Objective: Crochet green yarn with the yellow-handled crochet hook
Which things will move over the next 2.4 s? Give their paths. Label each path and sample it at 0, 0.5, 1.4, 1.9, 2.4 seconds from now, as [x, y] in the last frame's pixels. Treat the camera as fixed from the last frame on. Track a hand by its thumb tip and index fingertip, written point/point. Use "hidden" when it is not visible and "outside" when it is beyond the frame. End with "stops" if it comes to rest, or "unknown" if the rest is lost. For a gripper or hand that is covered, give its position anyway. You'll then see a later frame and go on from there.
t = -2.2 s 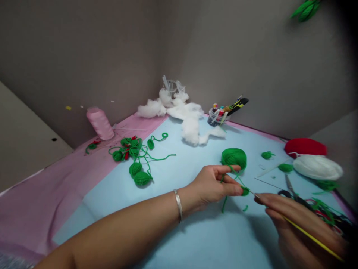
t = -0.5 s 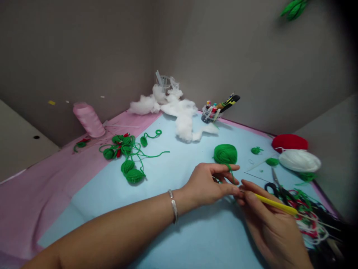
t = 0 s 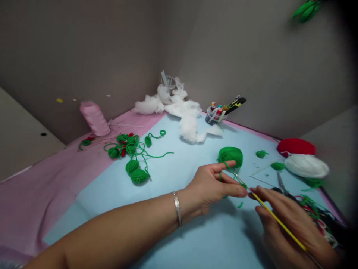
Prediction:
yellow-handled crochet hook: [274, 217] [263, 217] [275, 214] [282, 213] [284, 212]
small green crochet piece: [244, 188] [242, 192] [233, 179] [231, 179] [231, 184]
left hand: [265, 202]/[235, 165] [265, 202]/[239, 167] [244, 187]/[237, 171] [241, 190]/[239, 174] [236, 190]/[237, 181]
right hand: [257, 210]/[252, 193] [248, 206]/[242, 190] unknown

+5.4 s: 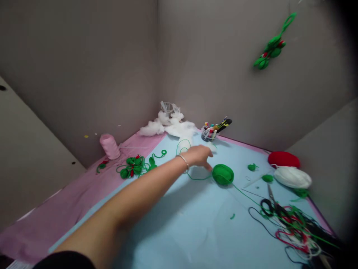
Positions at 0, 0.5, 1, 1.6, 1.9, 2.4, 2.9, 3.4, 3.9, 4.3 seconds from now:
yellow-handled crochet hook: hidden hidden [302, 238] [252, 159] [252, 160] [253, 162] [254, 163] [262, 166] [250, 169] [248, 163]
small green crochet piece: hidden hidden [255, 221] [224, 157] [225, 154] [224, 155] [230, 152] [234, 156] [234, 148] [226, 148]
left hand: [215, 160]/[213, 155] [219, 124]/[212, 129] [155, 120]/[157, 109] [212, 127]/[206, 146] [221, 138]/[214, 158] [218, 131]/[209, 149] [233, 125]/[219, 118] [224, 115]/[217, 142] [249, 138]/[238, 136] [241, 144]/[221, 124]

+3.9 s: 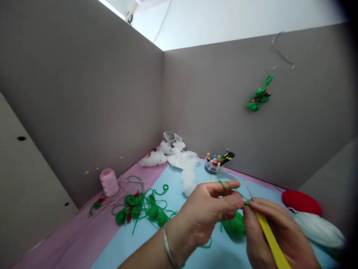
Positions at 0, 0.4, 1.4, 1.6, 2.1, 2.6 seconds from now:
yellow-handled crochet hook: [268, 235] [264, 223] [276, 203] [289, 205] [292, 214] [284, 218]
small green crochet piece: [246, 205] [236, 199] [233, 199] [235, 203] [233, 201] [228, 194]
left hand: [262, 204]/[248, 189] [254, 205]/[227, 168] [254, 213]/[233, 180] [251, 213]/[231, 179] [239, 207]/[228, 176] [228, 198]/[227, 175]
right hand: [242, 211]/[246, 206] [240, 203]/[239, 198] [260, 199]/[248, 198] [268, 202]/[256, 200] [260, 204]/[253, 201] [249, 205]/[242, 197]

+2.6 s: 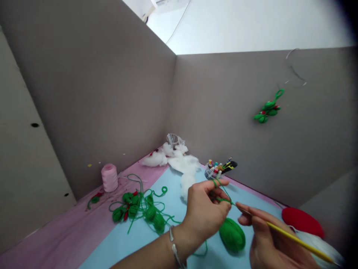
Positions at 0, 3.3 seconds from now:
yellow-handled crochet hook: [288, 235] [269, 235]
small green crochet piece: [230, 203] [241, 213]
left hand: [231, 207]/[230, 184] [257, 218]/[232, 179]
right hand: [251, 218]/[245, 209] [241, 219]/[243, 213]

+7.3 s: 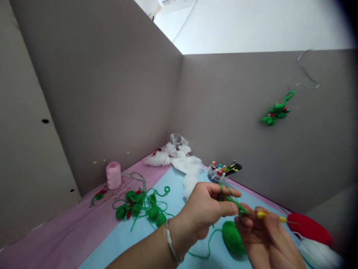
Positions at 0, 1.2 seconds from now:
yellow-handled crochet hook: [268, 217] [293, 241]
left hand: [252, 215]/[243, 198] [238, 209]/[242, 196]
right hand: [269, 211]/[253, 215] [270, 225]/[269, 223]

